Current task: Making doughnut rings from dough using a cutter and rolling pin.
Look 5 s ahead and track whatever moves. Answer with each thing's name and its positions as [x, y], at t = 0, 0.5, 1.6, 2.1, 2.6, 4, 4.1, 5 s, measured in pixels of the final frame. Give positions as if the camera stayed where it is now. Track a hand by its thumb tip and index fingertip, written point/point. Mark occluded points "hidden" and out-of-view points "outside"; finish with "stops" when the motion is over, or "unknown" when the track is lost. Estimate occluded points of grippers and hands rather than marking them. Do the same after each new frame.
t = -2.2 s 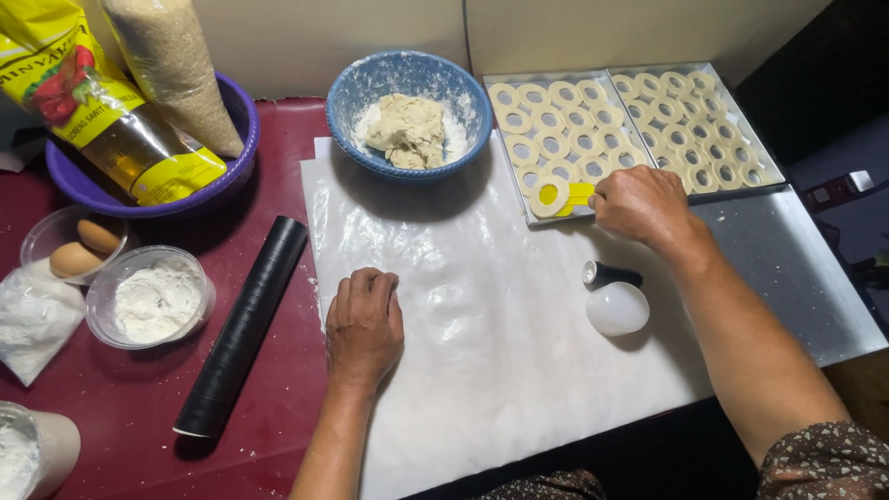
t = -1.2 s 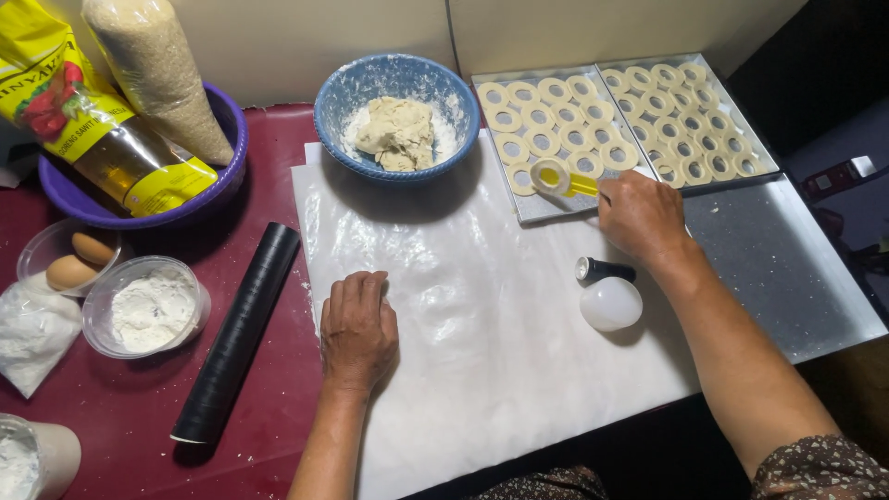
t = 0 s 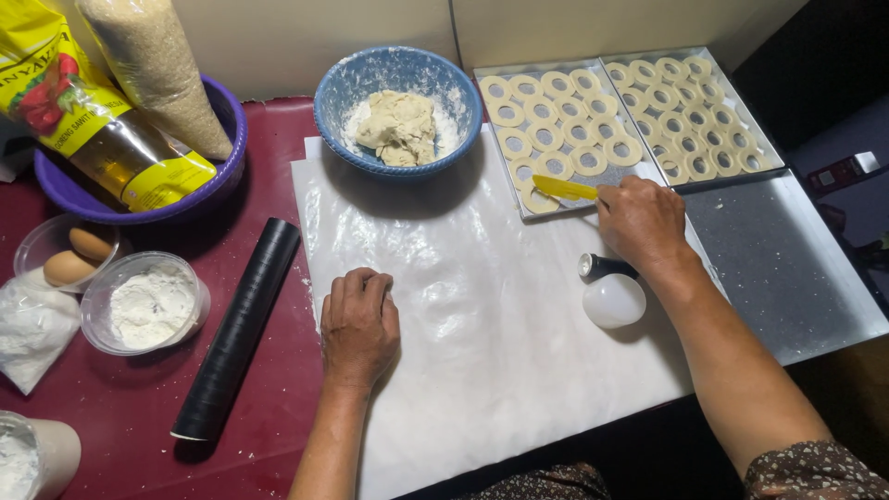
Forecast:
yellow plastic spatula: [593, 193] [603, 195] [506, 288] [529, 271] hidden [514, 274] stops
small piece of dough: hidden hidden [367, 286] [338, 294] [356, 283] [398, 117] [399, 116] [408, 105]
left hand: [382, 298]/[389, 284] [384, 298]/[388, 284] [367, 283]/[375, 277] [325, 289]/[354, 268] [364, 280]/[371, 278] [392, 117]/[393, 91] [390, 125]/[396, 100] [393, 122]/[392, 120]
right hand: [602, 202]/[605, 205] [616, 205]/[618, 209] [519, 310]/[525, 283] [539, 301]/[550, 278] [471, 235]/[467, 221] [412, 128]/[412, 126] [415, 128]/[410, 123] [417, 95]/[412, 97]

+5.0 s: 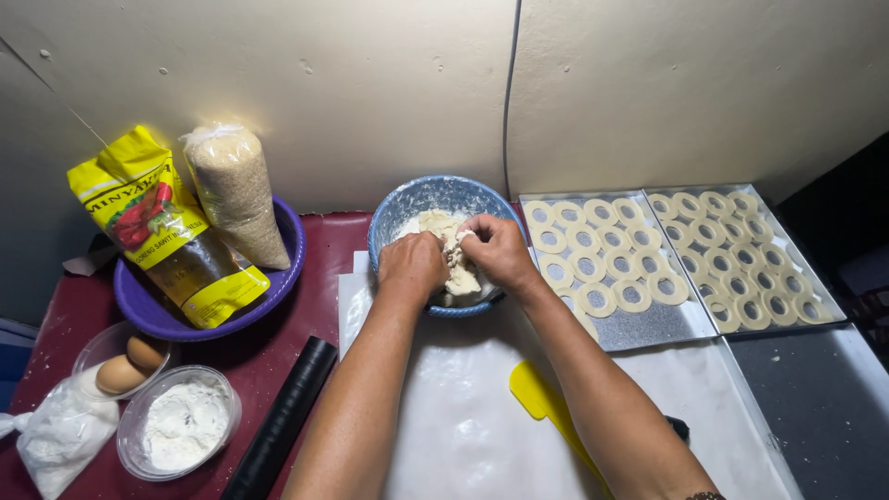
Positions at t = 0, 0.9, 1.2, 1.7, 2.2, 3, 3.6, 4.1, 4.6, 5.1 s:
small piece of dough: [456, 244] [460, 242] [490, 228] [487, 252] [454, 376] hidden hidden hidden hidden hidden
left hand: [440, 258]/[439, 254] [453, 265]/[445, 247] [464, 270]/[439, 275] [434, 274]/[436, 252] [438, 346]/[462, 351] [450, 484]/[471, 430] [432, 473]/[473, 432] outside/[474, 431] [433, 493]/[469, 432] outside/[442, 440]
right hand: [465, 239]/[460, 238] [459, 244]/[458, 235] [486, 229]/[484, 218] [486, 259]/[487, 240] [457, 383]/[457, 376] outside/[437, 495] [457, 479]/[455, 394] outside/[462, 423] [467, 465]/[465, 388] outside/[441, 448]

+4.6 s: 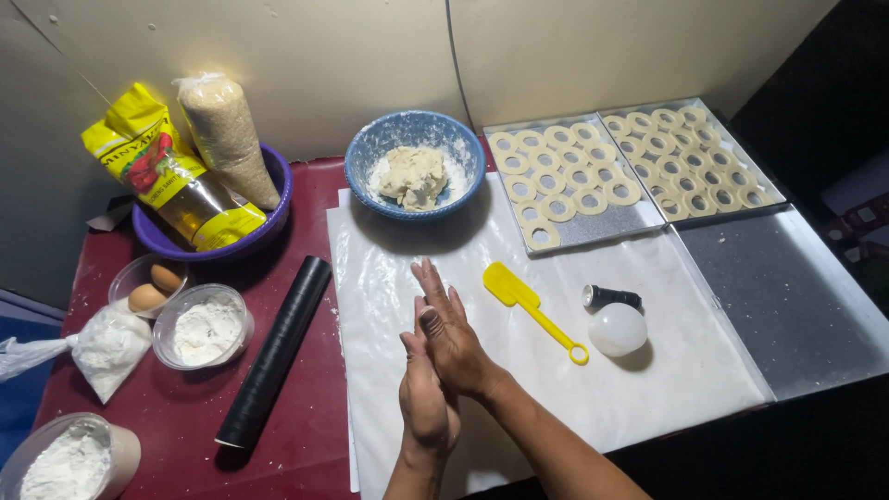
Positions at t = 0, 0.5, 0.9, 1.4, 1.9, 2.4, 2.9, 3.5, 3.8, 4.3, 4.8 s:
left hand: [402, 335]/[435, 301] [382, 374]/[409, 298] [416, 336]/[440, 298] [395, 324]/[422, 294] [404, 338]/[440, 306] [381, 328]/[404, 297] [449, 336]/[479, 342] [437, 320]/[457, 353] [455, 327]/[450, 290] [429, 332]/[449, 284] [391, 303]/[414, 271]
right hand: [429, 312]/[428, 264] [394, 384]/[402, 290] [432, 282]/[438, 230] [412, 381]/[422, 300] [427, 290]/[436, 244] [393, 378]/[407, 301] [445, 267]/[462, 223] [461, 297]/[453, 275] [475, 285]/[462, 259] [416, 360]/[430, 277] [452, 339]/[452, 285]

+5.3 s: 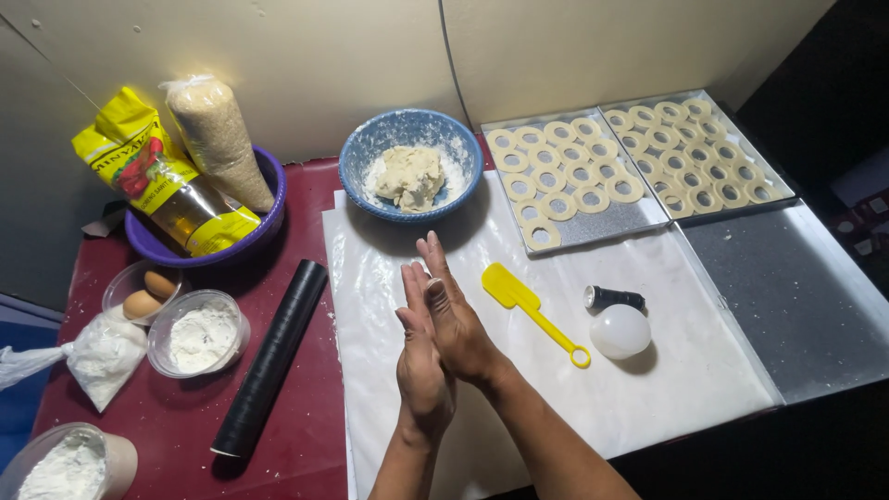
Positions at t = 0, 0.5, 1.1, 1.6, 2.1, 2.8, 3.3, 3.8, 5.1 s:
small piece of dough: hidden hidden [426, 360] [429, 325] [431, 296] [439, 296] [432, 302] [449, 312] [444, 317]
left hand: [394, 306]/[411, 262] [385, 308]/[408, 271] [363, 298]/[380, 259] [420, 317]/[462, 289] [424, 305]/[423, 275] [447, 306]/[442, 294] [422, 294]/[436, 298] [445, 306]/[447, 316] [435, 302]/[443, 312]
right hand: [433, 284]/[432, 234] [413, 359]/[429, 281] [433, 317]/[431, 272] [442, 239]/[444, 211] [448, 301]/[442, 279] [447, 300]/[439, 288] [450, 295]/[440, 296] [448, 290]/[447, 302] [444, 301]/[438, 305]

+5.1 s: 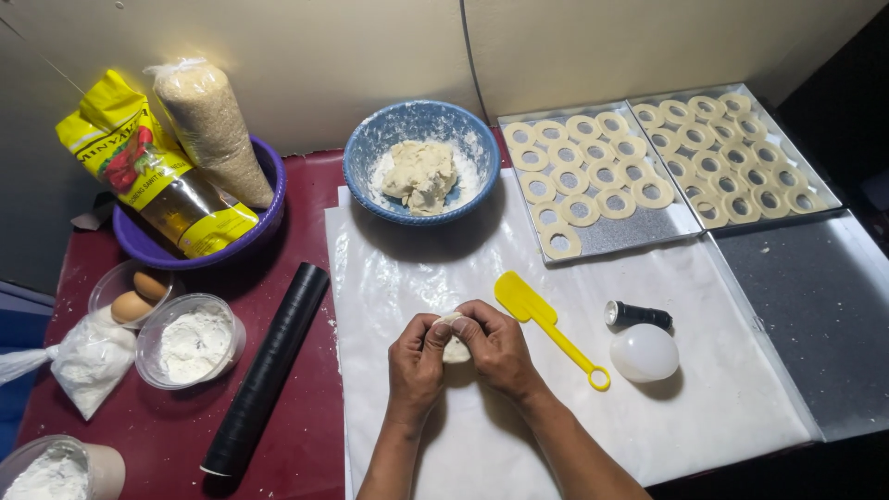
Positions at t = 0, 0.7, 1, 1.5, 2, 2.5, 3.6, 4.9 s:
small piece of dough: [454, 339] [443, 321] [430, 316] [440, 318] [440, 323] [445, 329] [449, 326] [447, 342]
left hand: [445, 323]/[453, 332] [439, 322]/[448, 315] [422, 317]/[421, 305] [450, 331]/[449, 313] [447, 331]/[453, 331] [443, 331]/[443, 320] [438, 325]/[446, 315] [434, 323]/[441, 328]
right hand: [455, 322]/[448, 325] [457, 331]/[448, 323] [473, 322]/[465, 314] [456, 321]/[455, 308] [463, 318]/[455, 321] [464, 323]/[459, 317] [464, 325]/[458, 308] [457, 324]/[450, 329]

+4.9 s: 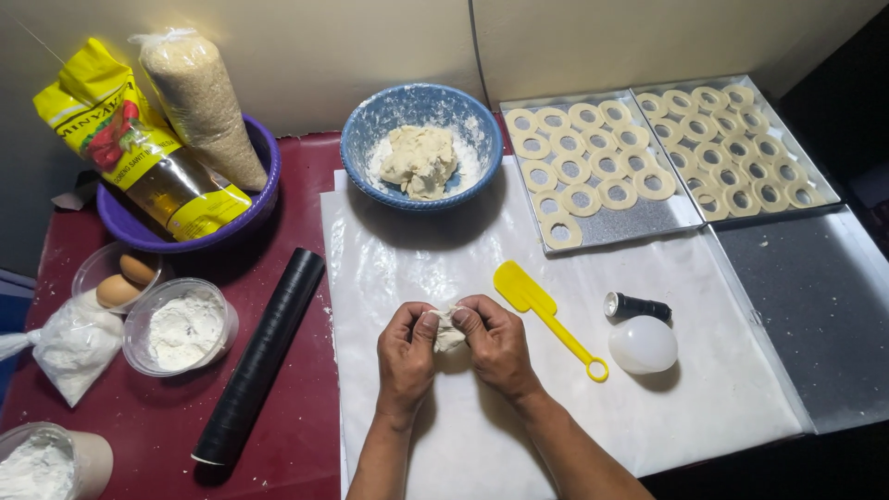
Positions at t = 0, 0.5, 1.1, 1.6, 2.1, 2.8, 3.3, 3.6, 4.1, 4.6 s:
yellow plastic spatula: [547, 318] [547, 318] [547, 318] [547, 318] [547, 318] [547, 318] [547, 318] [521, 294] [548, 282] [557, 287]
small piece of dough: [447, 331] [449, 317] [446, 332] [447, 307] [448, 309] [449, 324] [463, 331] stops
black rolling pin: [260, 356] [260, 356] [260, 356] [260, 356] [260, 356] [260, 356] [260, 356] [260, 356] [267, 348] [300, 345]
left hand: [434, 312]/[440, 317] [444, 318]/[443, 305] [431, 310]/[440, 321] [430, 312]/[427, 294] [430, 310]/[445, 302] [439, 313]/[438, 295] [446, 322]/[450, 306] [436, 321]/[438, 300] [300, 356]/[272, 326] [314, 370]/[281, 329]
right hand: [457, 312]/[450, 318] [450, 316]/[444, 315] [452, 308]/[443, 313] [459, 312]/[455, 300] [467, 306]/[457, 299] [473, 339]/[456, 322] [471, 320]/[471, 317] [499, 315]/[505, 297] [548, 296]/[551, 288] [556, 304]/[558, 296]

